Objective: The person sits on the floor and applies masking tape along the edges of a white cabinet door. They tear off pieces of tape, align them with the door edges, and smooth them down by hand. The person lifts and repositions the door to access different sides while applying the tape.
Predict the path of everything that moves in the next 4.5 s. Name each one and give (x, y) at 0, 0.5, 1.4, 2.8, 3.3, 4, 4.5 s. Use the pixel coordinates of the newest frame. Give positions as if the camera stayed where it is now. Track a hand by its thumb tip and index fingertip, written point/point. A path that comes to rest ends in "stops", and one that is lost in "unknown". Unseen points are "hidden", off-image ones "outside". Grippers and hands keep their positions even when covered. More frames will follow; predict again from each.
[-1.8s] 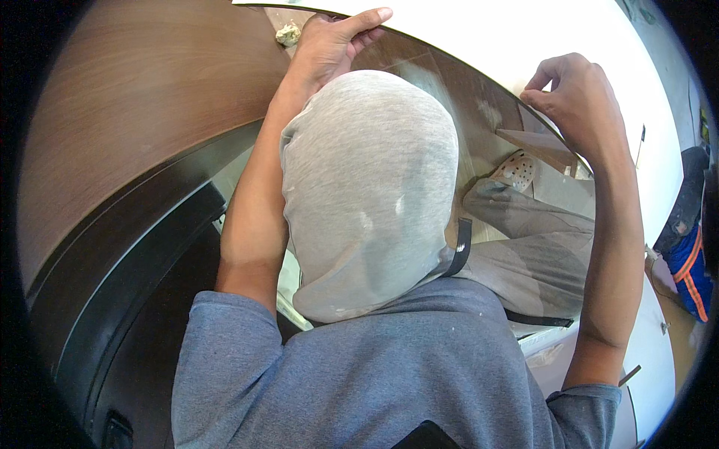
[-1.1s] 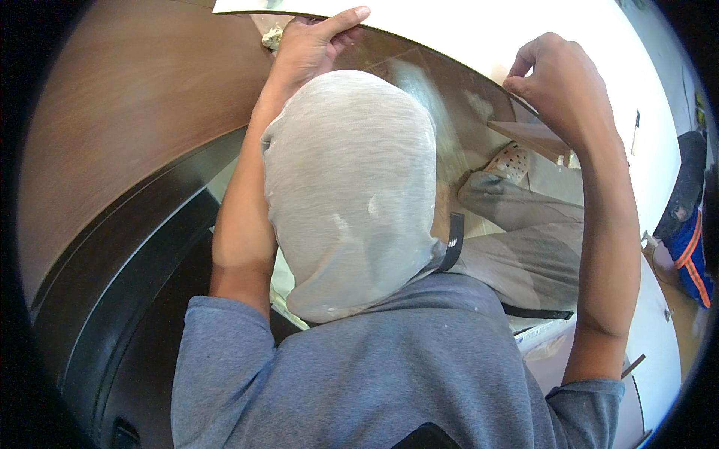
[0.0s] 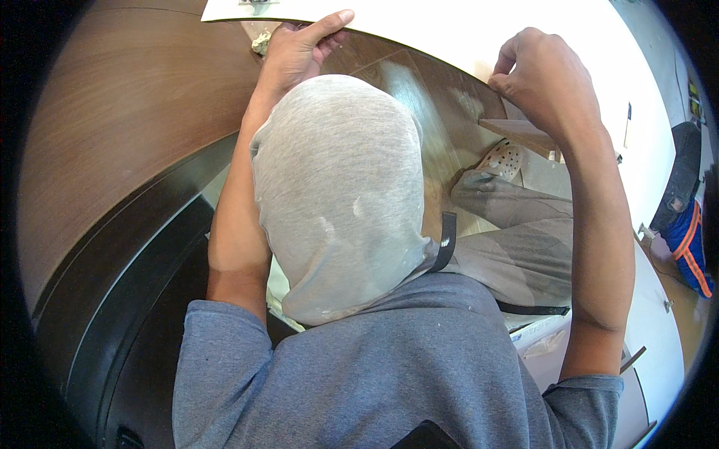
masking tape roll: (492, 72) (490, 72) (480, 65) (476, 51) (541, 91) (608, 167) (598, 156)
left hand: (342, 18)/(329, 9) (343, 18)/(330, 10) (422, 68)/(393, 80) (444, 81)/(463, 43) (441, 84)/(485, 50) (424, 89)/(467, 46) (436, 110)/(465, 50)
right hand: (501, 74)/(510, 70) (501, 73)/(510, 69) (502, 63)/(505, 59) (492, 45)/(491, 36) (547, 84)/(534, 67) (599, 162)/(600, 159) (591, 158)/(594, 155)

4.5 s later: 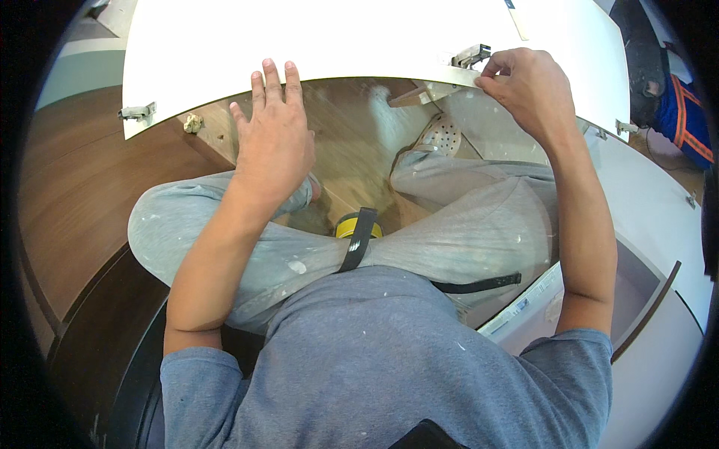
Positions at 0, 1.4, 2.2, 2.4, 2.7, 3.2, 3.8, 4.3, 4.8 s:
left hand: (297, 129)/(287, 64) (303, 128)/(300, 66) (308, 131)/(301, 67) (313, 126)/(303, 66) (337, 113)/(341, 61) (378, 111)/(395, 61) (381, 113)/(404, 62) unknown
right hand: (489, 80)/(495, 76) (480, 67)/(502, 64) (484, 72)/(500, 63) (484, 70)/(499, 63) (483, 70)/(497, 64) (481, 71)/(494, 64) (482, 73)/(496, 65) (487, 66)/(501, 65) (482, 73)/(495, 67)

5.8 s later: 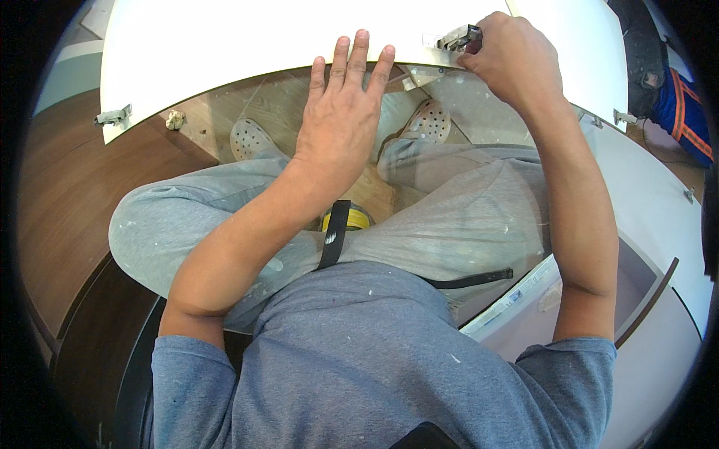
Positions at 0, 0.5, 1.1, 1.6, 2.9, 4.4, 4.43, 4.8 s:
masking tape roll: hidden hidden hidden (472, 50) (484, 52) (428, 49) (431, 51) (540, 80)
left hand: (353, 102)/(391, 46) (350, 104)/(391, 46) (405, 101)/(433, 49) (416, 91)/(448, 45) (253, 40)/(263, 43) (373, 79)/(391, 44) stops
right hand: (466, 54)/(482, 49) (466, 53)/(484, 49) (467, 48)/(483, 40) (458, 40)/(470, 13) (512, 80)/(522, 12) (438, 42)/(422, 32) (441, 43)/(427, 35) (526, 66)/(524, 47)

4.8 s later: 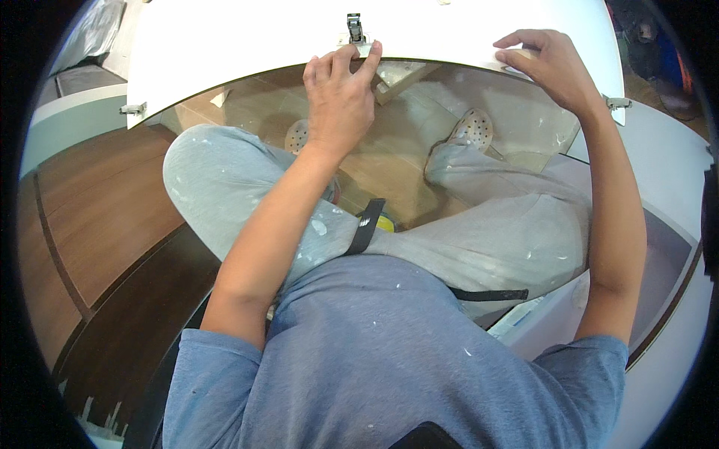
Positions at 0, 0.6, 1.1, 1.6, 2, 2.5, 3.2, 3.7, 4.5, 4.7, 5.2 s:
masking tape roll: (519, 62) (544, 69) (524, 64) (515, 65) (513, 65) (511, 64) (510, 64) (505, 65) stops
left hand: (363, 85)/(379, 48) (363, 92)/(381, 52) (363, 88)/(379, 50) (361, 89)/(378, 50) (360, 90)/(378, 51) (357, 91)/(378, 50) (356, 91)/(377, 51) (359, 93)/(373, 52) (459, 96)/(466, 55) (430, 99)/(427, 52) (365, 97)/(363, 52)
right hand: (501, 50)/(499, 35) (531, 72)/(536, 70) (517, 64)/(528, 61) (520, 70)/(529, 68) (518, 69)/(527, 66) (520, 71)/(528, 69) (522, 70)/(528, 69) (521, 69)/(524, 69) (513, 60)/(514, 51) (517, 61)/(517, 53) (521, 59)/(517, 51)

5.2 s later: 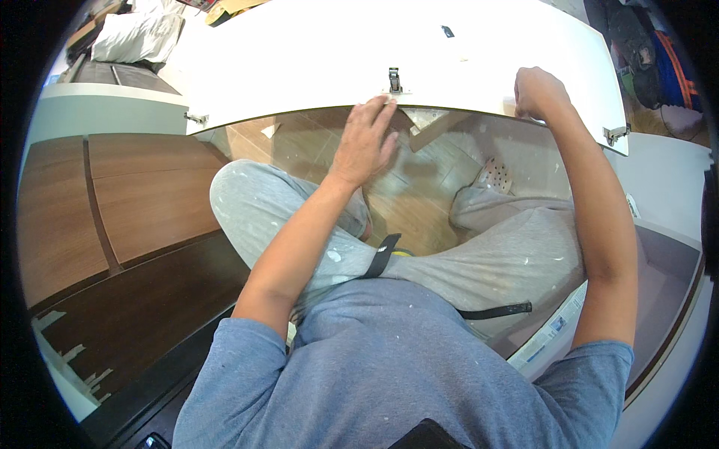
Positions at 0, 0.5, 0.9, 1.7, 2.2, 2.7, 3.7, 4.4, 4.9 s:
masking tape roll: (515, 107) (517, 104) (521, 107) (524, 108) (529, 110) (532, 111) (531, 112) (511, 107) (538, 113)
left hand: (399, 137)/(399, 100) (379, 128)/(373, 88) (341, 121)/(315, 89) (249, 123)/(244, 112) (224, 148)/(211, 124) (213, 144)/(200, 123) (273, 127)/(272, 120) (483, 137)/(493, 101) (491, 141)/(506, 107)
right hand: (530, 103)/(528, 95) (530, 113)/(530, 99) (530, 113)/(531, 98) (534, 116)/(534, 105) (537, 117)/(537, 108) (540, 119)/(540, 110) (537, 117)/(539, 108) (521, 111)/(523, 99) (535, 105)/(536, 103)

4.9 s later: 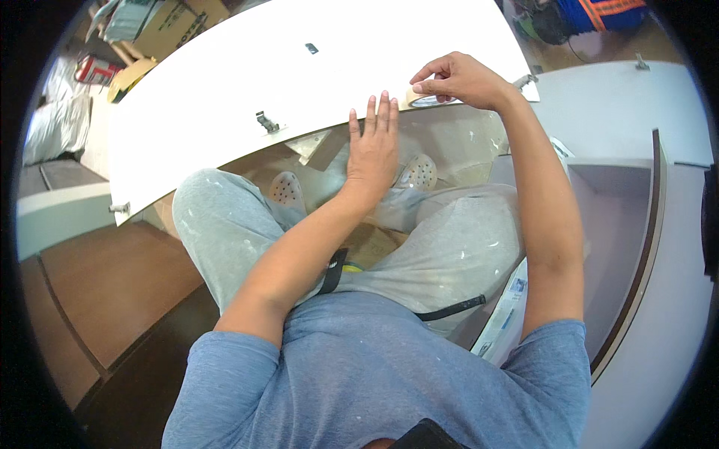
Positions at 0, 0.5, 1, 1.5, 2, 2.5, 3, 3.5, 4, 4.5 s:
masking tape roll: (425, 95) (512, 90) (492, 91) (490, 92) (486, 93) (482, 96) (481, 95) (479, 98) (488, 94) (541, 102)
right hand: (417, 90)/(421, 85) (500, 83)/(502, 80) (493, 94)/(492, 92) (488, 96)/(493, 95) (490, 94)/(492, 94) (490, 94)/(492, 94) (490, 94)/(492, 95) (492, 94)/(492, 95) (488, 92)/(490, 89) (535, 101)/(544, 101)

